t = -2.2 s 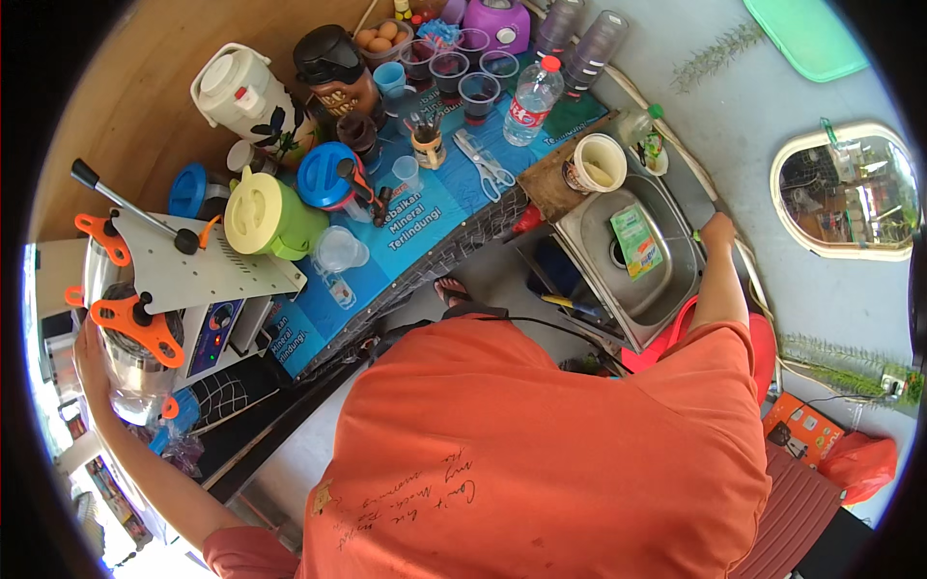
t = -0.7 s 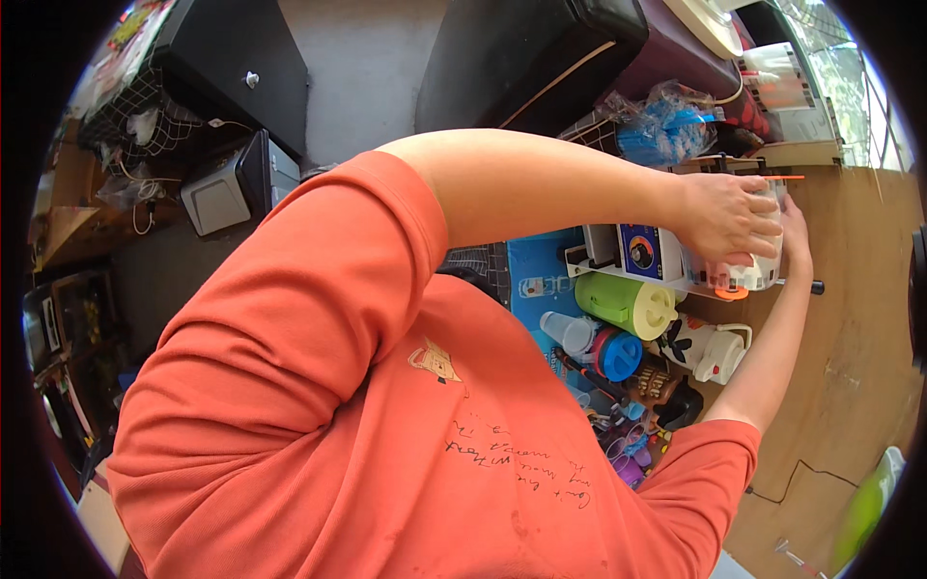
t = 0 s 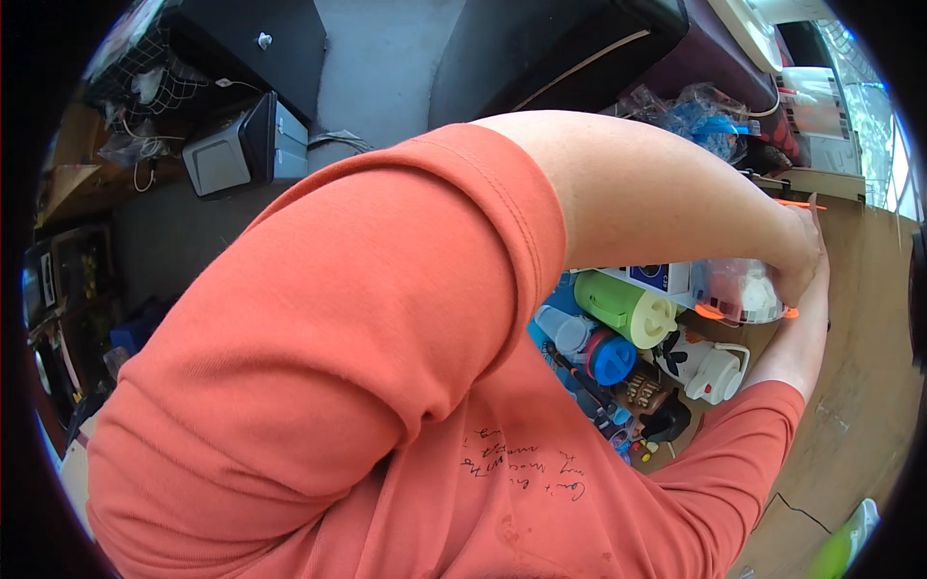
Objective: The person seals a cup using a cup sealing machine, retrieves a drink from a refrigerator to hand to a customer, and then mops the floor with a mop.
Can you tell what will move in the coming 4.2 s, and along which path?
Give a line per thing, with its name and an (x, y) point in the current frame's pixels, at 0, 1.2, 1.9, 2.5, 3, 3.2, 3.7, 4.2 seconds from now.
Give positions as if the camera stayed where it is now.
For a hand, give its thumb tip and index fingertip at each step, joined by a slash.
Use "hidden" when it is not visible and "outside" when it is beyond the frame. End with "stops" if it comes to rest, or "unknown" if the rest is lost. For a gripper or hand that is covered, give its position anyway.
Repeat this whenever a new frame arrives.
cup sealer lever with black grip: hidden (710, 354) (777, 355) (795, 325) stops
metal sliding tray of cup sealer: (611, 244) (611, 244) (611, 244) (611, 244) (611, 244) (608, 229) (579, 230) (580, 235)
left hand: (787, 302)/(785, 270) (778, 307)/(778, 275) (780, 304)/(781, 272) (779, 310)/(779, 273) (781, 308)/(781, 273) (778, 299)/(780, 267) (754, 292)/(784, 279) (594, 246)/(613, 242)
right hand: (799, 222)/(792, 239) (714, 397)/(694, 384) (808, 376)/(784, 369) (847, 349)/(844, 346) (583, 233)/(584, 229) (586, 235)/(587, 230) (519, 239)/(521, 234) (514, 256)/(517, 244)

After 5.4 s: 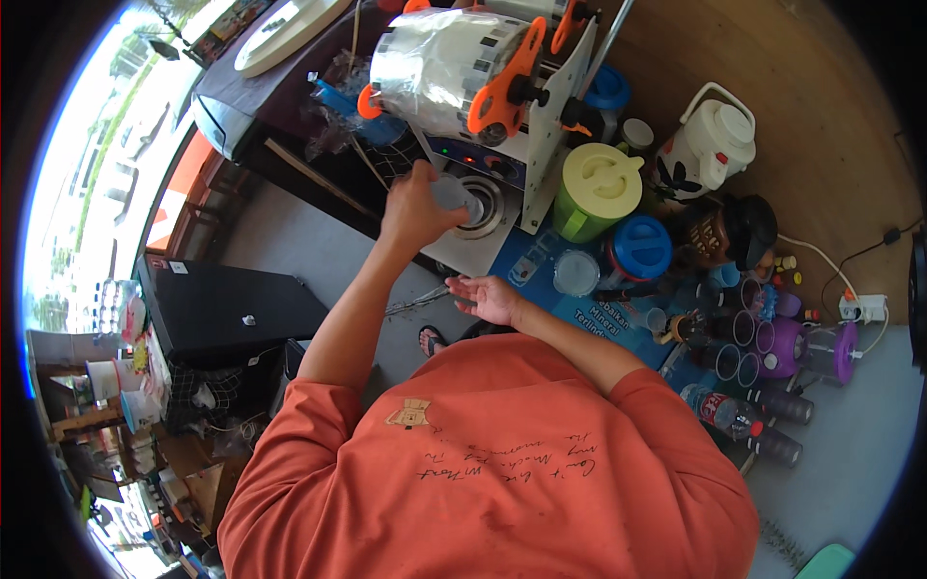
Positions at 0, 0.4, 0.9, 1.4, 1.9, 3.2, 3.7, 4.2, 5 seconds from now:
clear plastic cup: (453, 198) (364, 250) (293, 352) (262, 358) (240, 280) (234, 173) (237, 176) (242, 171) (252, 161)
clear plastic cup: (577, 272) (577, 272) (577, 276) (363, 287) (185, 198) (201, 136) (187, 156) (123, 237) (271, 172)
black refrigerator door: (220, 133) (220, 133) (220, 133) (220, 133) (220, 133) (253, 143) (250, 143) (217, 200) (260, 282)
metal sliding tray of cup sealer: (475, 224) (476, 192) (476, 192) (476, 192) hidden hidden hidden hidden hidden
left hand: (458, 211)/(429, 178) (360, 258)/(332, 232) (303, 356)/(283, 337) (271, 361)/(255, 349) (248, 278)/(234, 270) (234, 182)/(240, 166) (235, 185)/(243, 171) (241, 176)/(246, 170) (247, 150)/(256, 147)
right hand: (465, 279)/(459, 277) (510, 263)/(509, 247) (577, 284)/(592, 244) (367, 295)/(371, 251) (189, 200)/(185, 169) (193, 142)/(208, 94) (175, 167)/(189, 122) (112, 246)/(118, 228) (264, 173)/(283, 177)

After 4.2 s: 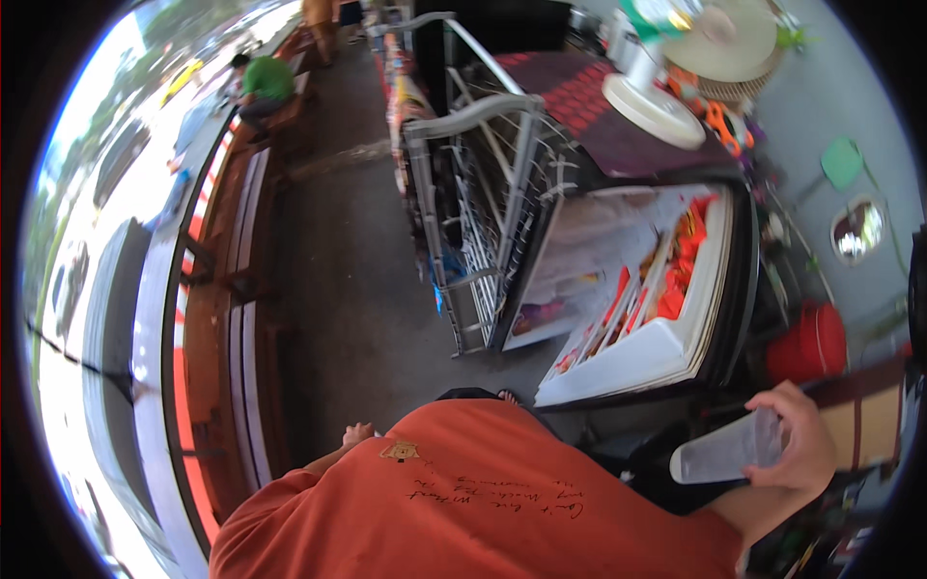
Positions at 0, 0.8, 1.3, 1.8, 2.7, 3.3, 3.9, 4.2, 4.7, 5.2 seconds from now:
clear plastic cup: (411, 411) (448, 370) (573, 246) (556, 231) hidden hidden hidden hidden hidden hidden
clear plastic cup: (729, 449) (596, 293) (617, 322) (625, 276) (614, 283) (613, 283) (616, 293) (613, 299) (609, 310) (615, 285)
sealed cup of orange-brown drink: hidden (650, 198) (650, 198) (650, 198) (650, 198) (650, 198) (650, 198) (650, 198) (644, 192) (640, 224)
black refrigerator door: (659, 311) (724, 305) stops
left hand: (377, 437)/(370, 429) (433, 363)/(423, 358) (568, 267)/(553, 258) (555, 214)/(536, 214) (535, 192)/(518, 178) (568, 213)/(564, 190) (573, 176)/(554, 155) (586, 189)/(573, 169) (613, 198)/(602, 175) (590, 250)/(588, 222)
right hand: (748, 471)/(757, 407) (591, 299)/(616, 280) (616, 331)/(633, 314) (628, 283)/(625, 285) (617, 287)/(619, 291) (606, 290)/(611, 292) (605, 303)/(611, 302) (602, 305)/(608, 304) (603, 319)/(611, 317) (617, 293)/(618, 294)

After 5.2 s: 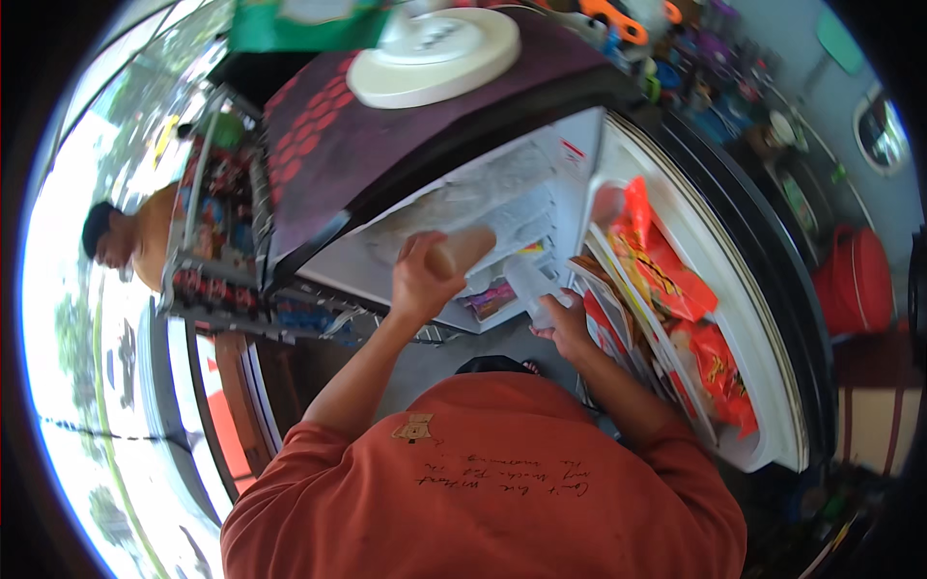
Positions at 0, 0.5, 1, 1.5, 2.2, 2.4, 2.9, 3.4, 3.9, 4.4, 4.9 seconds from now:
clear plastic cup: (533, 289) (531, 202) hidden hidden hidden hidden hidden (471, 178) (471, 178) (476, 181) (476, 183)
sealed cup of orange-brown drink: (461, 250) (313, 410) (226, 441) (236, 427) (343, 416) (365, 434) (377, 456) (373, 458) hidden hidden hidden
left hand: (455, 272)/(439, 237) (297, 424)/(291, 402) (248, 457)/(243, 440) (251, 456)/(251, 422) (330, 439)/(332, 429) (356, 441)/(345, 442) (376, 457)/(359, 460) (387, 452)/(367, 454) (414, 496)/(397, 490) (414, 410)/(403, 399) (459, 200)/(460, 200)
right hand: (539, 298)/(555, 289) (521, 186)/(547, 183) (502, 132)/(521, 115) (499, 154)/(508, 122) (449, 179)/(452, 149) (446, 173)/(452, 145) (447, 157)/(457, 136) (459, 185)/(461, 152) (460, 191)/(463, 155) (468, 193)/(467, 153) (465, 191)/(471, 147)

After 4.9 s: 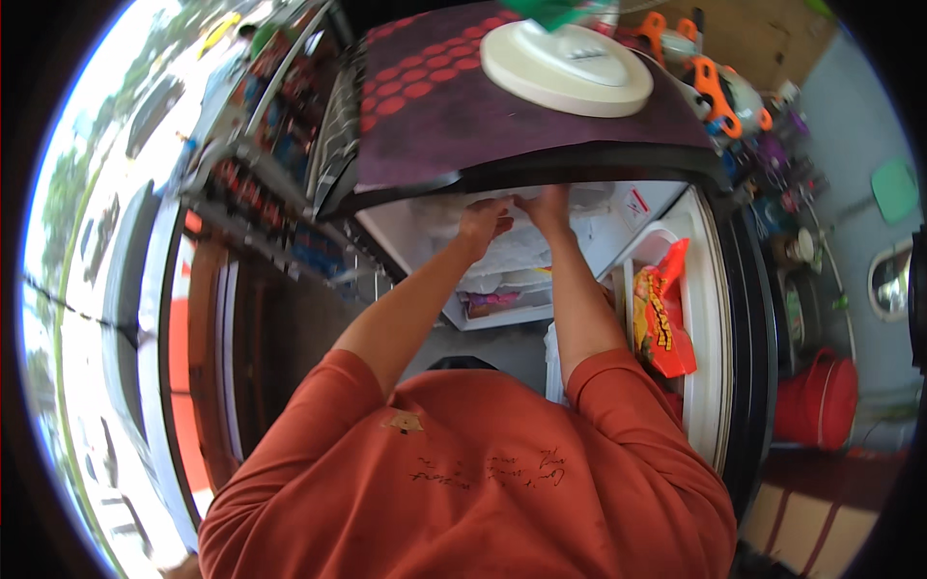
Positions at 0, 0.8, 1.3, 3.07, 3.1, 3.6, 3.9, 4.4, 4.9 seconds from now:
clear plastic cup: (527, 194) hidden hidden (550, 177) (550, 173) (540, 174) (534, 174) (524, 175) (524, 175)
clear plastic bag of ice: hidden (517, 175) (519, 187) (442, 297) (443, 297) (427, 301) (431, 304) (445, 311) (477, 327)
black refrigerator door: (695, 333) (695, 333) (695, 333) (695, 333) (695, 333) (695, 333) (695, 333) (624, 434) (577, 413)
left hand: (507, 204)/(505, 204) (504, 158)/(510, 158) (509, 183)/(508, 172) (399, 320)/(413, 309) (399, 322)/(411, 310) (387, 325)/(396, 315) (397, 323)/(405, 314) (407, 325)/(416, 312) (444, 330)/(453, 320)
right hand: (514, 197)/(536, 160) (555, 192)/(602, 181) (560, 182)/(585, 181) (532, 180)/(571, 181) (525, 180)/(567, 176) (500, 189)/(534, 163) (481, 242)/(498, 213) (555, 289)/(562, 281) (611, 397)/(617, 402)

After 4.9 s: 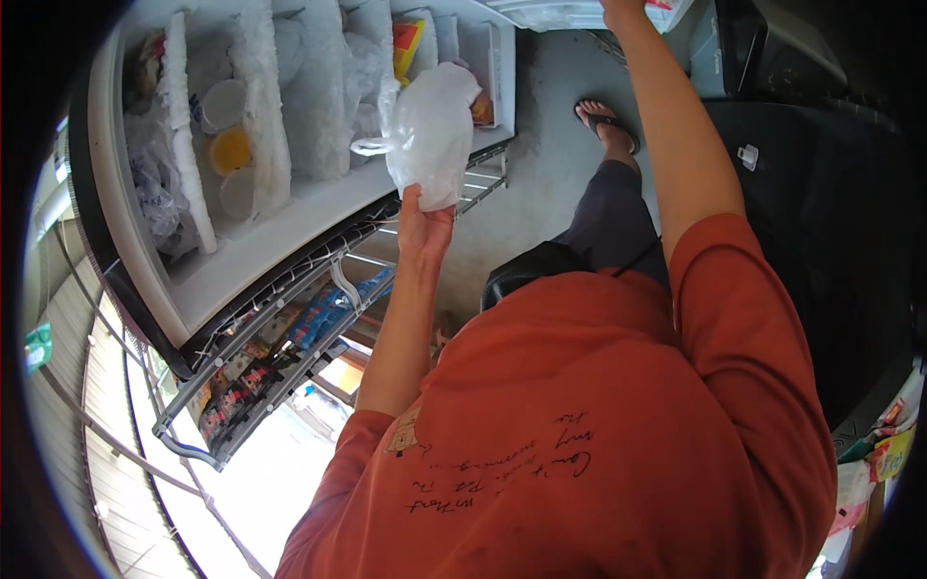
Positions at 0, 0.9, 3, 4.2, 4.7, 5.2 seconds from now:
clear plastic bag of ice: (430, 135) (310, 141) hidden hidden hidden hidden
black refrigerator door: (594, 12) outside outside (321, 79) (321, 79) hidden
left hand: (418, 184)/(419, 166) (290, 154)/(296, 139) (487, 367)/(484, 360) (494, 155)/(499, 167) outside/(502, 7) outside

